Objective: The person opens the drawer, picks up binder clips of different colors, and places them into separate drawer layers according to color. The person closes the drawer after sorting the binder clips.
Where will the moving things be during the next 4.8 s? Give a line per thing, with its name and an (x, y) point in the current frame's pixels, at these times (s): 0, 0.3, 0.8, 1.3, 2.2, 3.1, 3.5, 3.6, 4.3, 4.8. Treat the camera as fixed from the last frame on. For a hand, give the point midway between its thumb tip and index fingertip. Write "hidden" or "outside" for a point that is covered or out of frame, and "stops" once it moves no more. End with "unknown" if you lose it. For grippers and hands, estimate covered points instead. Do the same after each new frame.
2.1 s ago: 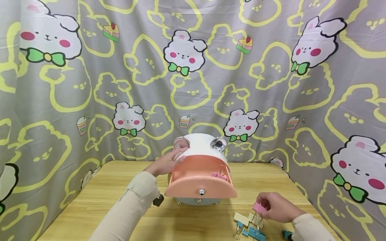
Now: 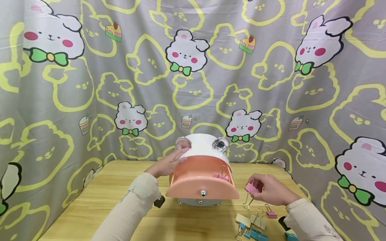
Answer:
large pink binder clip: (251, 189) (252, 186) (252, 182) (252, 179) (249, 173) (246, 170) (243, 166) (242, 166) (236, 164) (232, 163)
right hand: (251, 192) (252, 190) (253, 185) (252, 182) (249, 177) (245, 172) (242, 169) (241, 169) (236, 168) (232, 167)

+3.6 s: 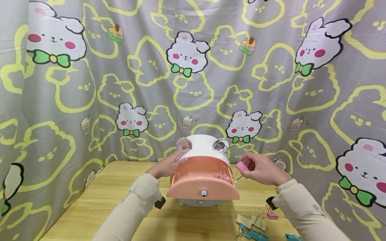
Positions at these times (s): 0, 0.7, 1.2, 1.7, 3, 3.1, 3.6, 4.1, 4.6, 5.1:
large pink binder clip: (242, 167) (236, 165) (233, 164) (229, 164) (220, 165) (219, 165) (217, 166) (216, 166) (215, 166) hidden
right hand: (242, 170) (236, 168) (232, 168) (228, 167) (218, 168) (218, 169) (216, 169) (215, 170) (215, 169) (218, 166)

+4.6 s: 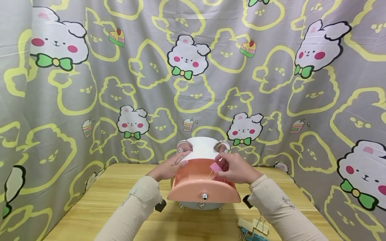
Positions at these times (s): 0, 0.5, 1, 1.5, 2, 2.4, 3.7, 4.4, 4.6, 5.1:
right hand: (215, 171) (219, 168) (224, 170) (231, 171) (238, 173) (244, 177) (262, 201) (268, 214) (269, 217) (272, 218)

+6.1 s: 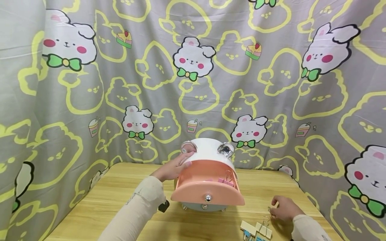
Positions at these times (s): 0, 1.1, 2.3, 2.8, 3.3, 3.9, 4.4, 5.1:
small pink binder clip: (273, 209) (268, 192) (263, 183) (260, 180) (259, 178) (256, 175) (253, 174) (250, 172)
right hand: (274, 211) (265, 194) (260, 185) (257, 181) (256, 180) (254, 178) (252, 176) (248, 174)

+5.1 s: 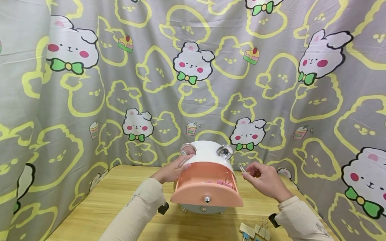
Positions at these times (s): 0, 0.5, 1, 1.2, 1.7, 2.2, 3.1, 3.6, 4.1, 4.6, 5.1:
small pink binder clip: (248, 173) (244, 171) (240, 171) (238, 170) (233, 170) (230, 170) (225, 172) (223, 172) (223, 173) (222, 174) hidden
right hand: (246, 176) (243, 175) (239, 174) (237, 174) (233, 174) (230, 174) (225, 176) stops

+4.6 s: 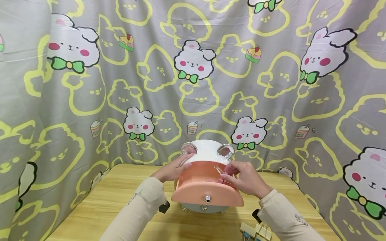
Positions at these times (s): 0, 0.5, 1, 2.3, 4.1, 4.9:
right hand: (224, 177) (226, 177) (233, 178) (256, 197) unknown

